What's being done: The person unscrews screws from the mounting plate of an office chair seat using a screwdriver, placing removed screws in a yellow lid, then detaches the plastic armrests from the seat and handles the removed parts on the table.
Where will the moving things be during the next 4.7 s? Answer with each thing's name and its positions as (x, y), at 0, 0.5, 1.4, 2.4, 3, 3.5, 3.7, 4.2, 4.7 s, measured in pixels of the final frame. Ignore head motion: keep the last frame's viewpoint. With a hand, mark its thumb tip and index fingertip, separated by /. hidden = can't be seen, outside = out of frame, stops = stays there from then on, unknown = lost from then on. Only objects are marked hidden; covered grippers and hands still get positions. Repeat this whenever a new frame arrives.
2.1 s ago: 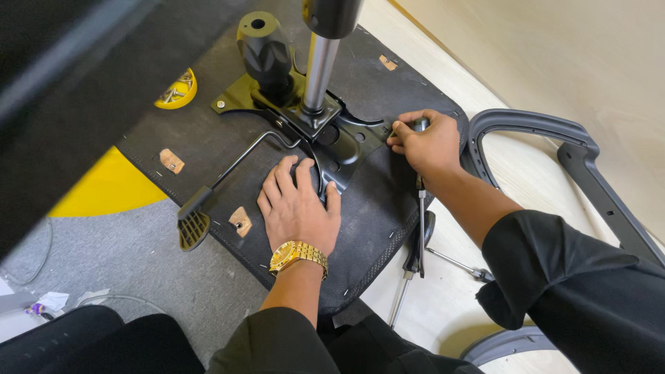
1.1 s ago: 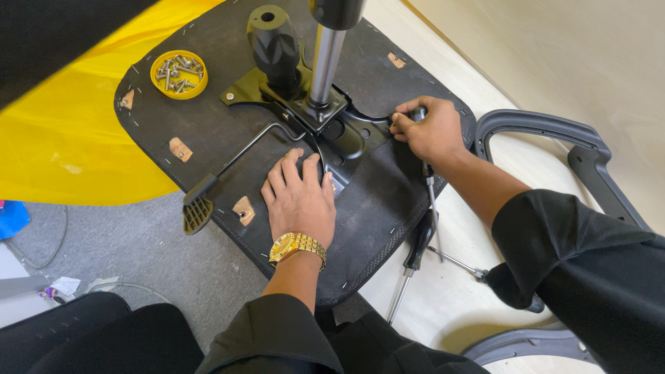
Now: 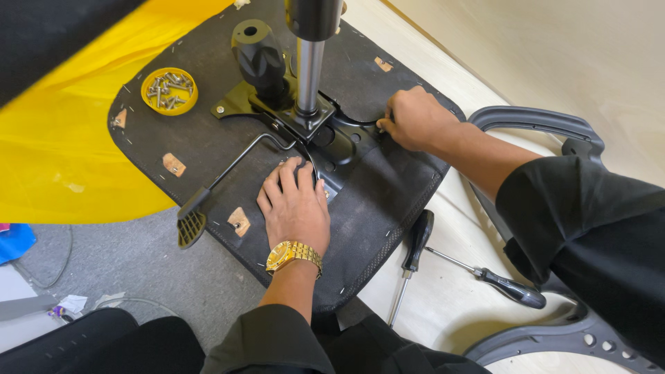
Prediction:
silver screw: (379, 129) hidden hidden hidden hidden (387, 148) stops
left hand: (321, 186)/(308, 167) (323, 184)/(310, 166) (334, 161)/(319, 144) (384, 189)/(367, 116) (386, 187)/(366, 117) (370, 173)/(364, 113) (378, 204)/(365, 119) stops
right hand: (382, 125)/(394, 126) (381, 128)/(385, 127) (376, 121)/(385, 122) (383, 119)/(389, 126) (390, 111)/(394, 113) (397, 141)/(387, 159) stops

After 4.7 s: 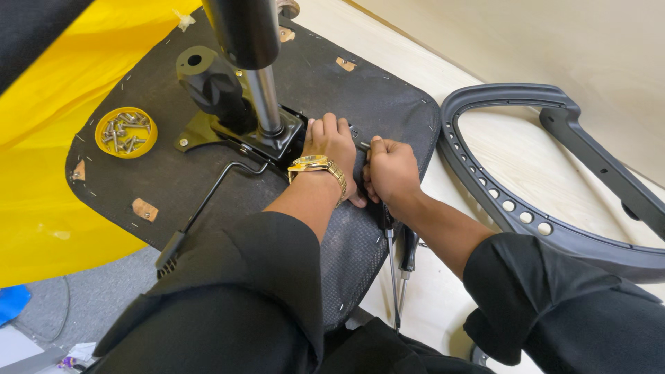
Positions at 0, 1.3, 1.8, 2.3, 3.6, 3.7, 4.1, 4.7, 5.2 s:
long black-handled screwdriver: (389, 226) (390, 215) (414, 181) (425, 168) (424, 157) (423, 157) (422, 161) (421, 165) (430, 181)
silver screw: (364, 145) (362, 139) (362, 126) (355, 122) (357, 126) stops
right hand: (375, 138)/(369, 163) (366, 138)/(376, 135) (365, 117)/(369, 115) (359, 122)/(367, 117) (360, 125)/(361, 117) (363, 126)/(365, 126) (354, 125)/(371, 121) (353, 125)/(364, 122) (364, 128)/(358, 123)

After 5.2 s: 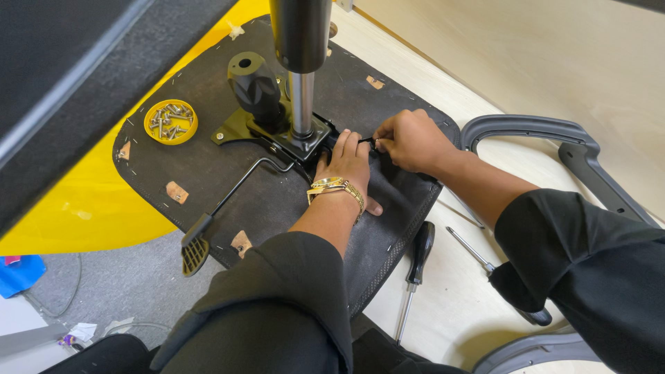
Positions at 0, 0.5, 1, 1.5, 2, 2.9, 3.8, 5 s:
long black-handled screwdriver: (443, 201) (443, 205) (465, 190) (490, 173) (516, 155) (472, 157) hidden (492, 121)
left hand: (379, 216)/(363, 140) (378, 215)/(364, 140) (378, 216)/(364, 142) (375, 218)/(362, 141) (376, 217)/(363, 141) (375, 218)/(362, 141) (374, 219)/(362, 140) (387, 193)/(372, 133)
right hand: (382, 144)/(377, 138) (377, 143)/(380, 138) (378, 146)/(382, 143) (374, 149)/(401, 151) (379, 149)/(381, 144) (382, 153)/(385, 143) (369, 146)/(376, 148) (526, 20)/(503, 42)

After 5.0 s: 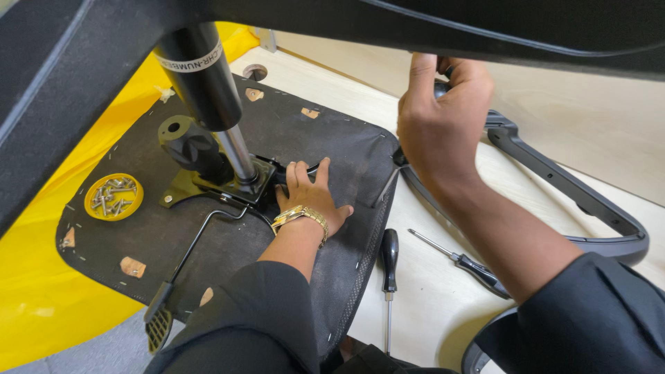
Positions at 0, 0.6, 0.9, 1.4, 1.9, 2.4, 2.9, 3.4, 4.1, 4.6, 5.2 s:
long black-handled screwdriver: (416, 135) (386, 149) (378, 134) (377, 139) (380, 148) (375, 143) (388, 111) (376, 106) (363, 107) (358, 132) (409, 129)
left hand: (351, 211)/(324, 158) (348, 214)/(318, 163) (350, 214)/(313, 160) (349, 216)/(316, 167) stops
right hand: (418, 47)/(406, 66) (352, 124)/(370, 122) (354, 121)/(367, 116) (361, 138)/(367, 101) (375, 162)/(370, 116) (361, 143)/(366, 96) (403, 87)/(429, 63) (380, 82)/(403, 70) (358, 85)/(374, 67) (354, 110)/(364, 59) (393, 127)/(554, 63)

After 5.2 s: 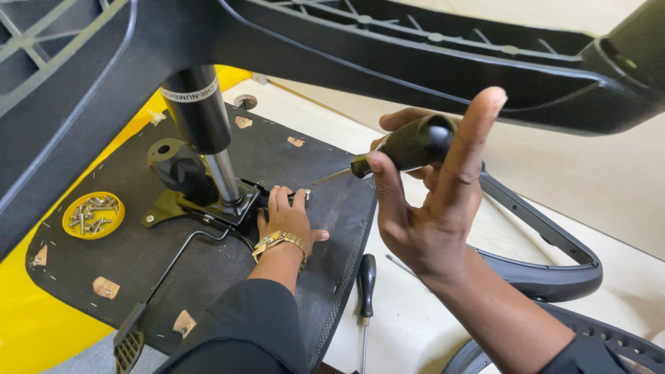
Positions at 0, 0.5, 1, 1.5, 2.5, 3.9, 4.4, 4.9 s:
long black-handled screwdriver: (379, 159) (397, 148) (402, 140) (397, 137) (353, 173) (340, 133) (330, 120) (325, 123)
black star-shaped chair base: (171, 26) (184, 12) (195, 15) (198, 14) (190, 50) stops
right hand: (368, 155)/(488, 115) (377, 141)/(516, 62) (386, 131)/(510, 41) (376, 126)/(494, 22) (339, 172)/(352, 117) (339, 114)/(358, 67) (329, 82)/(332, 71) (323, 87)/(331, 86)

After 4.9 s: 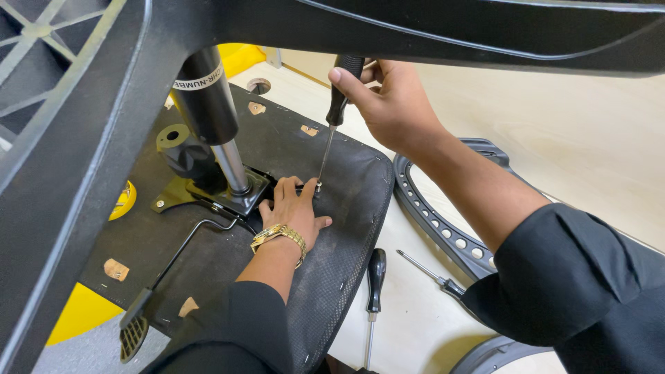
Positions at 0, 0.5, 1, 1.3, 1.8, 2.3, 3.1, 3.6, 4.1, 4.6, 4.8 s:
long black-handled screwdriver: (336, 112) (344, 116) (340, 116) (340, 112) (341, 113) (341, 115) (343, 119) (338, 120) (328, 122) stops
left hand: (329, 222)/(314, 181) (326, 216)/(307, 168) (322, 221)/(312, 180) (321, 221)/(310, 180) (320, 222)/(312, 184) (322, 224)/(311, 186) (329, 228)/(314, 189) stops
right hand: (335, 74)/(343, 74) (358, 84)/(351, 65) (345, 78)/(343, 73) (353, 59)/(340, 59) (348, 69)/(343, 56) (349, 71)/(346, 57) (352, 82)/(353, 52) (346, 81)/(338, 48) (331, 81)/(320, 50) (325, 89)/(312, 49) (326, 88)/(320, 55)

